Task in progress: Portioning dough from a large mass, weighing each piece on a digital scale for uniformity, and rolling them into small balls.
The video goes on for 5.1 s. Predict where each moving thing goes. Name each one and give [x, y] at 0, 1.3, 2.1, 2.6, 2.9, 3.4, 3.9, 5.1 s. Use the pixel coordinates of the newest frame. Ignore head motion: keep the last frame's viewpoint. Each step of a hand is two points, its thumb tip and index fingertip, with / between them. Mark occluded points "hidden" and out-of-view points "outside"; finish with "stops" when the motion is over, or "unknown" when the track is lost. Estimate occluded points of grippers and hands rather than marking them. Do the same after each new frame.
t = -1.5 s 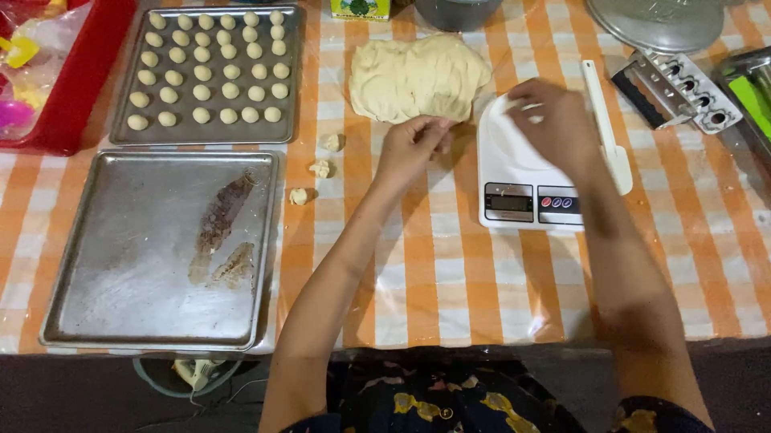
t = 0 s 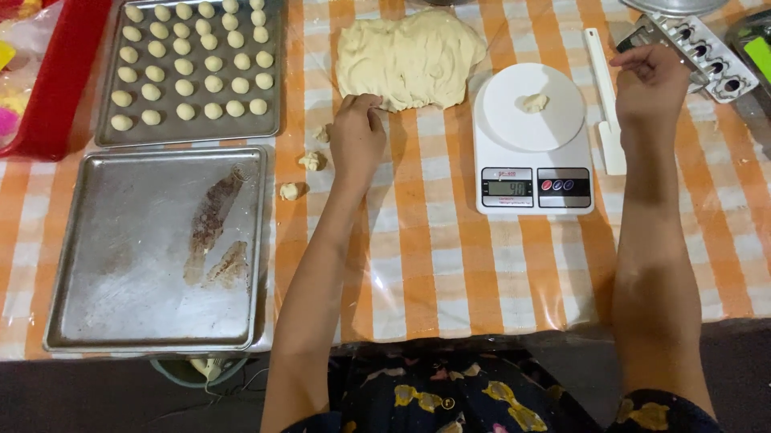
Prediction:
left hand: [367, 112]/[379, 100] [499, 122]/[511, 123] [418, 65]/[425, 46] [372, 95]/[382, 90] [379, 91]/[377, 107] [376, 98]/[382, 97] [379, 95]/[382, 97] [283, 171]/[327, 145]
right hand: [634, 77]/[614, 64] [538, 113]/[536, 89] [534, 111]/[527, 98] [599, 99]/[553, 89] [600, 91]/[564, 91] [589, 86]/[563, 83] [526, 113]/[520, 85] [613, 109]/[626, 118]

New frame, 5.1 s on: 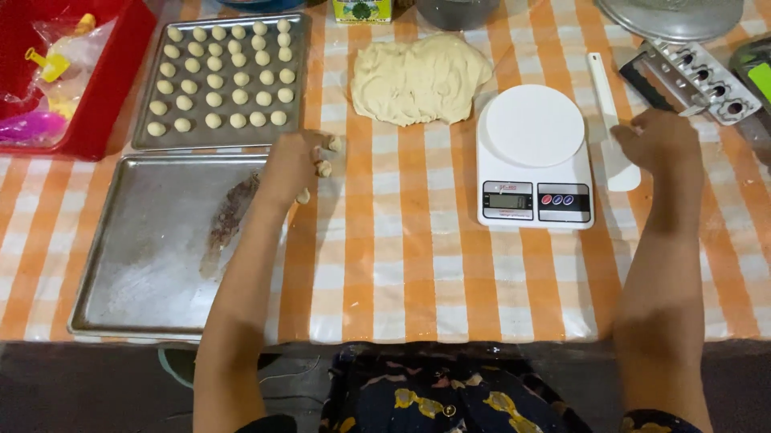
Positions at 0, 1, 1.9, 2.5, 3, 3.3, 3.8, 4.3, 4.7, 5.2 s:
white plastic spatula: [611, 123] [666, 77] [412, 45] [415, 47] [641, 71] [624, 113] [609, 124] [607, 125] [607, 125] [662, 54]
small dough piece: hidden hidden [397, 132] [392, 129] [545, 113] [543, 118] stops
left hand: [298, 175]/[340, 153] [392, 130]/[399, 132] [398, 134]/[400, 135] [396, 136]/[393, 142] [541, 117]/[551, 110] [543, 113]/[541, 122] [381, 98]/[384, 117] [381, 127]/[394, 120] [381, 129]/[395, 123] [387, 127]/[384, 113]
right hand: [616, 126]/[630, 136] [670, 63]/[668, 54] [426, 78]/[425, 79] [421, 84]/[419, 77] [622, 95]/[635, 70] [621, 127]/[641, 110] [612, 140]/[621, 142] [618, 139]/[629, 151] [617, 141]/[629, 151] [670, 38]/[690, 26]

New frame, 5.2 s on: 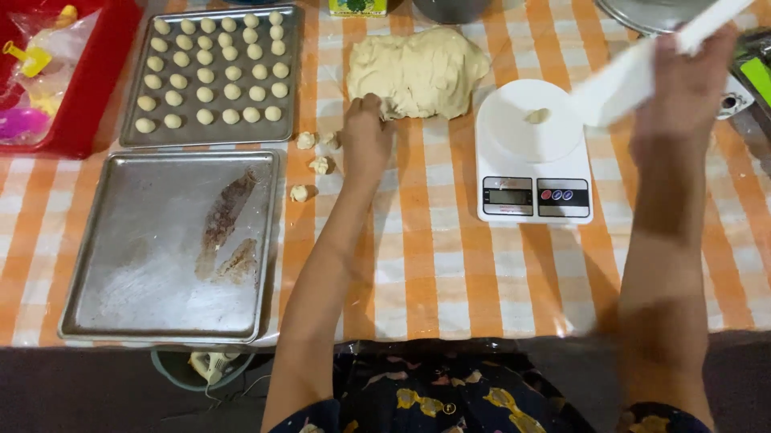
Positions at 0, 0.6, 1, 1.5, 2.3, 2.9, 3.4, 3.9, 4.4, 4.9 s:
white plastic spatula: [666, 55] [405, 46] [431, 49] [678, 49] [677, 63] [680, 56] [556, 57] [543, 55] [507, 108] [519, 93]
tiny dough scrap: hidden hidden [391, 104] [522, 106] [514, 116] [514, 116] [518, 116] hidden hidden hidden
left hand: [383, 125]/[380, 111] [379, 128]/[389, 130] [397, 112]/[391, 100] [526, 103]/[527, 118] [430, 102]/[441, 106] [413, 119]/[422, 111] [490, 119]/[503, 126] [532, 104]/[546, 101] [391, 101]/[410, 80] [397, 107]/[414, 80]
right hand: [669, 38]/[689, 26] [386, 64]/[394, 54] [413, 79]/[423, 64] [679, 38]/outside [669, 45]/[703, 8] [657, 80]/[663, 73] [571, 101]/[568, 105] [558, 100]/[553, 97] [547, 119]/[537, 110] [578, 117]/[543, 116]

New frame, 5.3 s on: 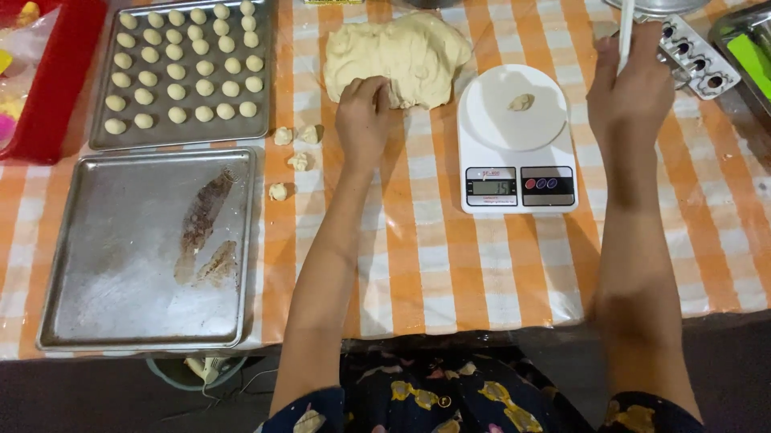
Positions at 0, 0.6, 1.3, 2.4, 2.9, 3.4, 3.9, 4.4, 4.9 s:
white plastic spatula: [626, 34] [602, 34] [597, 25] [583, 27] [586, 33] [588, 34] [595, 26] [619, 14] [462, 41]
small dough piece: [520, 102] [520, 102] [509, 106] [336, 149] [337, 166] [285, 223] stops
left hand: [381, 90]/[387, 84] [379, 92]/[389, 87] [509, 108]/[517, 91] [329, 157]/[333, 161] [312, 171]/[322, 183] [263, 225]/[288, 232] [287, 205]/[291, 196] [392, 103]/[398, 87] [393, 111]/[387, 121]
right hand: [612, 39]/[625, 36] [599, 69]/[624, 67] [596, 68]/[609, 67] [585, 70]/[600, 73] [589, 70]/[603, 74] [590, 71]/[602, 85] [593, 66]/[607, 77] [611, 54]/[612, 59] [438, 54]/[431, 51]

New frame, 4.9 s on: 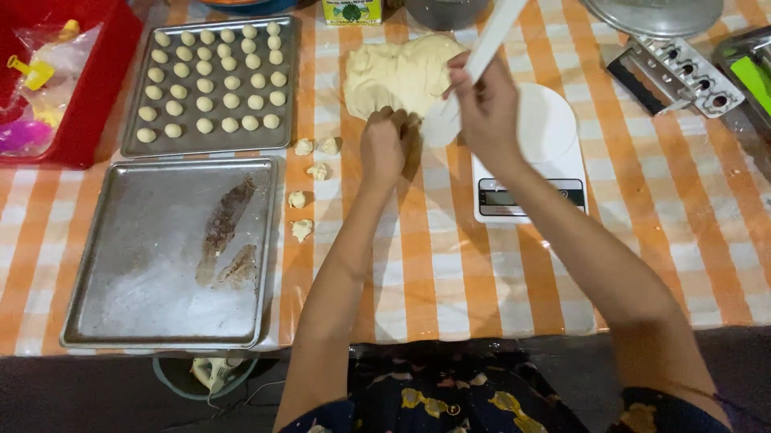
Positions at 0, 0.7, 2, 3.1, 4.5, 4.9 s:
white plastic spatula: [479, 58] [415, 46] [409, 46] [631, 39] [591, 76] [589, 76]
small dough piece: hidden hidden [399, 134] [540, 118] [524, 117] [533, 114]
left hand: [408, 123]/[403, 133] [391, 135]/[399, 126] [393, 143]/[394, 137] [546, 121]/[533, 127] [429, 121]/[436, 102] [535, 133]/[534, 123]
right hand: [457, 69]/[450, 67] [402, 99]/[408, 99] [400, 109]/[416, 107] [637, 108]/[649, 113] [587, 110]/[616, 105] [588, 111]/[616, 105]

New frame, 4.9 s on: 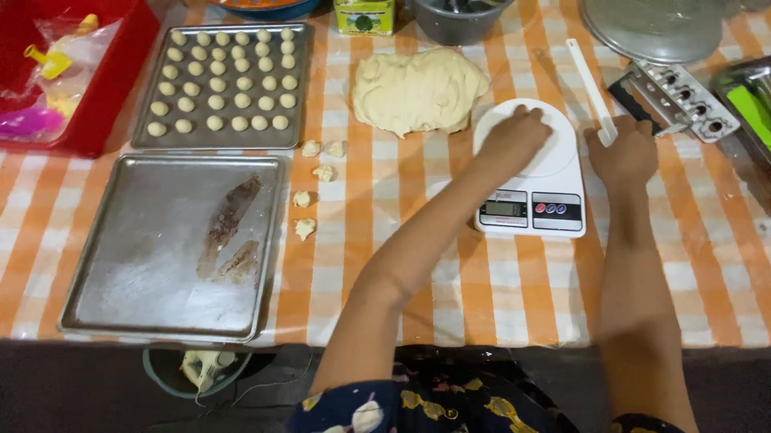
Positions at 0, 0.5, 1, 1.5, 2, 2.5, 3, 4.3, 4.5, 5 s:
white plastic spatula: [593, 94] [589, 90] [682, 74] [658, 70] [443, 47] [428, 53] [431, 43] [679, 77] [678, 84] [656, 102]
small dough piece: [537, 127] [337, 190] [335, 195] stops
small dough piece: hidden hidden hidden hidden hidden hidden [405, 128] [542, 130] [531, 130] [531, 130]
left hand: [538, 145]/[538, 136] [332, 194]/[343, 191] [379, 150]/[379, 156] [398, 131]/[400, 137] [405, 129]/[402, 132] [395, 138]/[399, 138] [394, 139]/[397, 134] [512, 140]/[534, 140] [498, 120]/[524, 98] [402, 131]/[409, 116]
right hand: [591, 127]/[617, 123] [589, 126]/[612, 122] [655, 100]/[642, 103] [662, 69]/[643, 54] [424, 93]/[434, 93] [420, 98]/[428, 93] [414, 90]/[422, 79] [636, 93]/[645, 110] [639, 97]/[658, 72] [612, 118]/[618, 108]

